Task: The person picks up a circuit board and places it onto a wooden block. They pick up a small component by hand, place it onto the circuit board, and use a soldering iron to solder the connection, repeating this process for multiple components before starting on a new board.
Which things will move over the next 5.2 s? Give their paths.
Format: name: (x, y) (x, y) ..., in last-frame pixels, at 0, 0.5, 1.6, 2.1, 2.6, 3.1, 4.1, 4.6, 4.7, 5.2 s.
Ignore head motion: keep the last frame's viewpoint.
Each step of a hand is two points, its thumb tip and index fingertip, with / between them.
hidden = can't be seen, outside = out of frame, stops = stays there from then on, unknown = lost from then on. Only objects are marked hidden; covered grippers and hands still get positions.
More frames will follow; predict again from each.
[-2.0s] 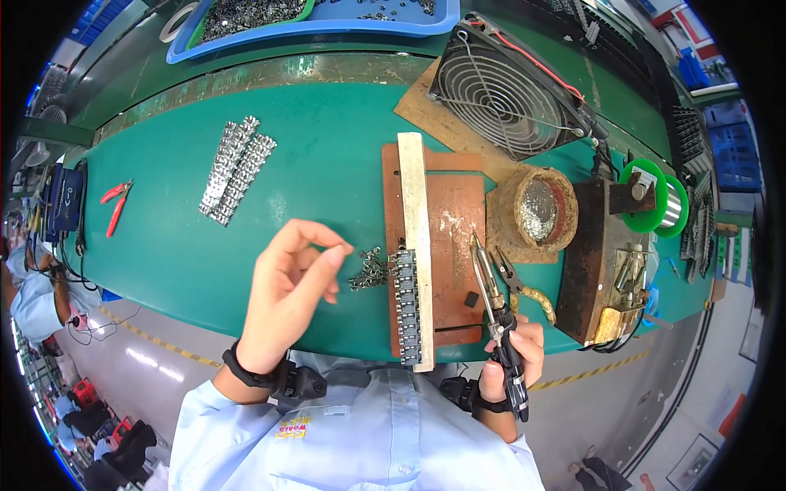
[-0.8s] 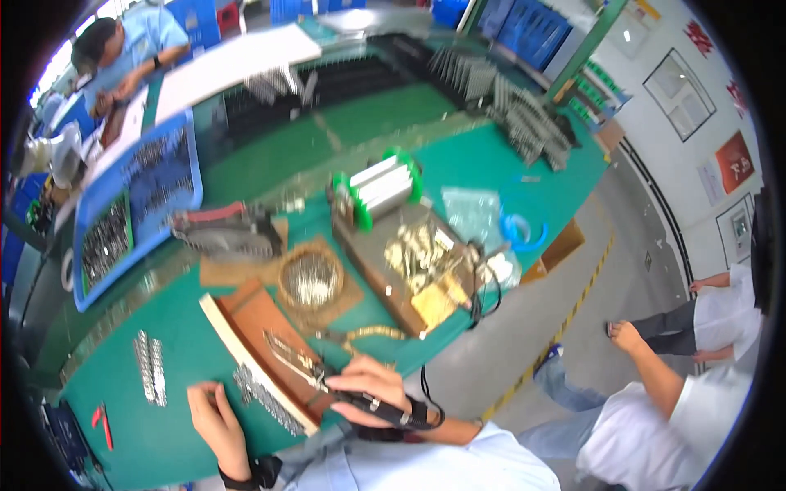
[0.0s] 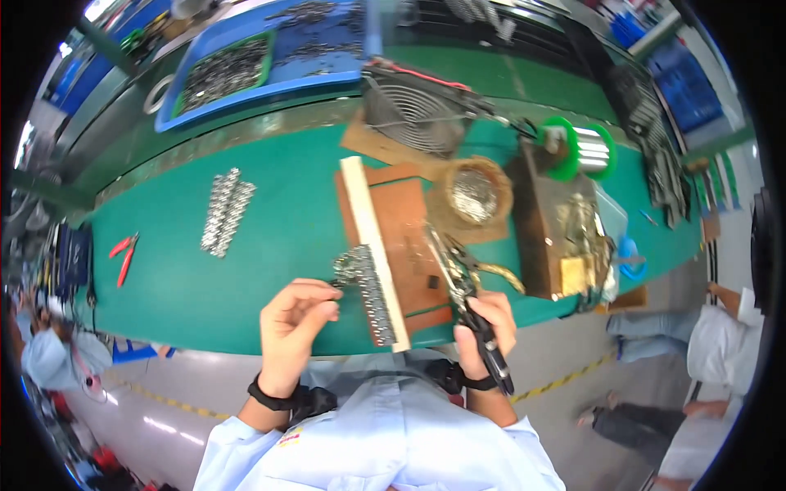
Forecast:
soldering iron with black handle: (472, 313) (461, 306) (458, 304) (453, 315) (447, 327) (438, 334) (429, 339) (427, 337) (427, 337) (449, 328)
small black component with metal pins: (336, 292) (337, 301) (355, 283) stops
left hand: (329, 303)/(326, 292) (331, 303)/(331, 297) (347, 286)/(338, 281) (350, 287)/(345, 281) (349, 285)/(347, 281) (350, 286)/(347, 281) (352, 284)/(344, 275) stops
right hand: (453, 329)/(469, 302) (448, 336)/(467, 304) (447, 345)/(468, 309) unknown

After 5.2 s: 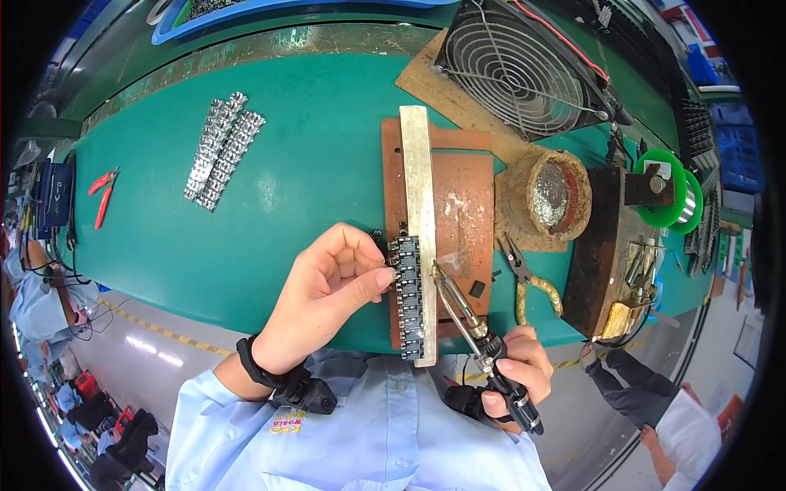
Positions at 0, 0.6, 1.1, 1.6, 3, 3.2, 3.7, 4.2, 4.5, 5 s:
soldering iron with black handle: (490, 351) (477, 359) (467, 357) (465, 356) (462, 362) (473, 357) (504, 323) stops
right hand: (470, 399)/(497, 364) (462, 400)/(485, 368) (458, 395)/(479, 365) (455, 393)/(475, 364) (451, 396)/(467, 371) (453, 397)/(476, 366) (492, 384)/(515, 334) (492, 378)/(517, 331) stops

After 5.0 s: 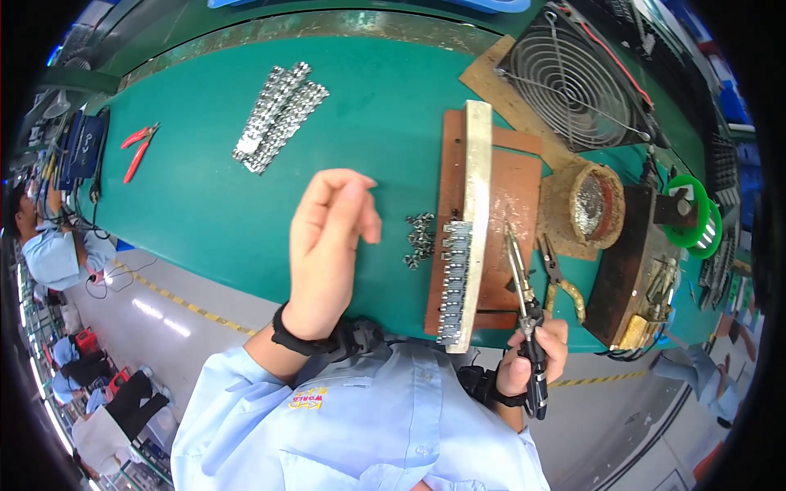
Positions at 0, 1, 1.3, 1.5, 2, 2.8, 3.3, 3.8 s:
small black component with metal pins: hidden (416, 228) (407, 218) (421, 241) (424, 256) (431, 266) (437, 269) (436, 270)
left hand: (353, 185)/(368, 188) (403, 234)/(403, 224) (397, 229)/(394, 219) (406, 246)/(410, 233) (409, 263)/(425, 250) (419, 267)/(422, 260) (428, 273)/(424, 264) (426, 274)/(423, 262)
right hand: (515, 372)/(539, 329) (517, 368)/(541, 327) (514, 369)/(538, 327) (511, 369)/(538, 329) (507, 366)/(533, 328) stops

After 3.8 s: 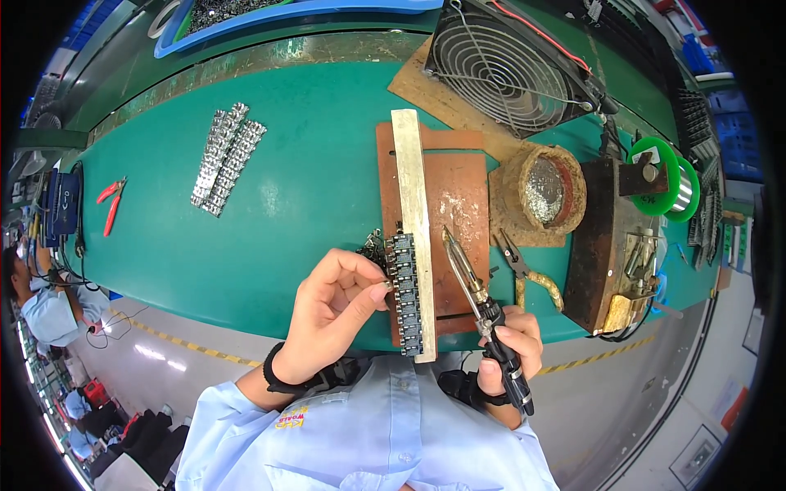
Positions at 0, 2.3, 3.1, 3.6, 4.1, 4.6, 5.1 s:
soldering iron with black handle: hidden (486, 356) (472, 361) (470, 362) (537, 314) (509, 308) (507, 310)
left hand: (381, 290)/(376, 279) (385, 287)/(383, 279) (387, 288)/(382, 279) (387, 288)/(382, 279) (383, 291)/(381, 279) (355, 268)/(352, 255) (358, 257)/(355, 252)

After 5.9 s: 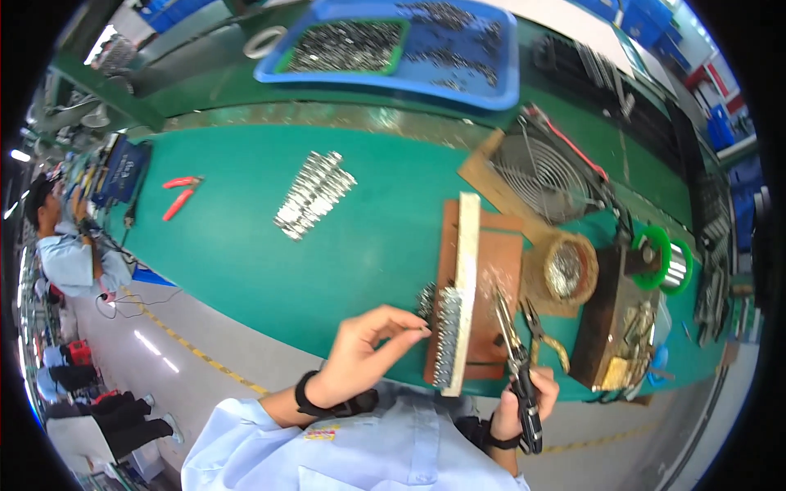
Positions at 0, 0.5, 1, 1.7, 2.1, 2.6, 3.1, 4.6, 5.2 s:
soldering iron with black handle: (518, 366) (515, 370) (512, 367) (512, 383) (491, 410) (490, 409) (494, 407) (517, 397) (518, 391)
left hand: (417, 337)/(421, 330) (419, 343)/(421, 337) (427, 340)/(427, 331) (428, 341)/(427, 335) (431, 342)/(430, 336) (431, 343)/(431, 337) (429, 343)/(431, 338) (428, 338)/(428, 332) (394, 317)/(399, 309)
right hand: (502, 393)/(532, 372) (495, 400)/(530, 376) (492, 403)/(528, 376) (489, 415)/(528, 393) (470, 441)/(507, 420) (474, 437)/(505, 417) (478, 445)/(511, 413) (491, 436)/(532, 409) (495, 433)/(533, 403)

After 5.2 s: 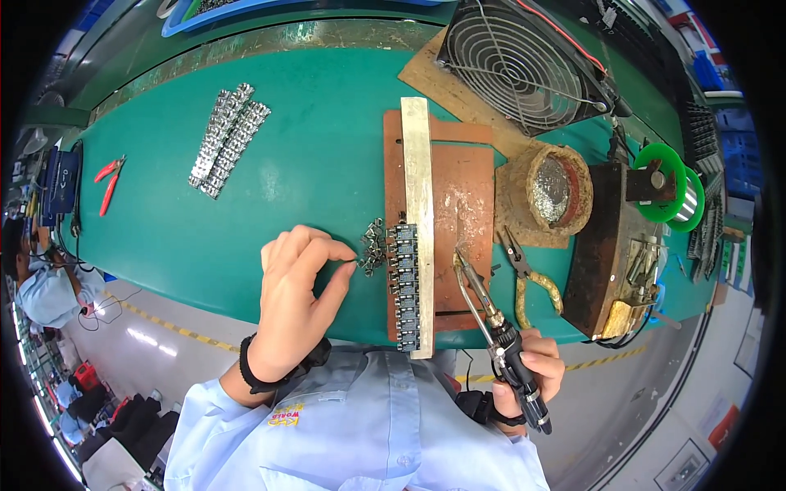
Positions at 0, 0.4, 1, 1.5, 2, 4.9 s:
soldering iron with black handle: (505, 344) (501, 347) (500, 353) (497, 360) (482, 373) (466, 380)
small black component with metal pins: (366, 265) (367, 264) (384, 289) (393, 302) (394, 302) hidden
left hand: (340, 266)/(342, 256) (351, 274)/(352, 262) (367, 296)/(378, 287) (383, 302)/(376, 292) (385, 305)/(383, 297) unknown
right hand: (481, 396)/(524, 357) (478, 401)/(520, 361) (475, 394)/(519, 367) (476, 403)/(519, 372) (466, 409)/(503, 386) (458, 412)/(486, 392)

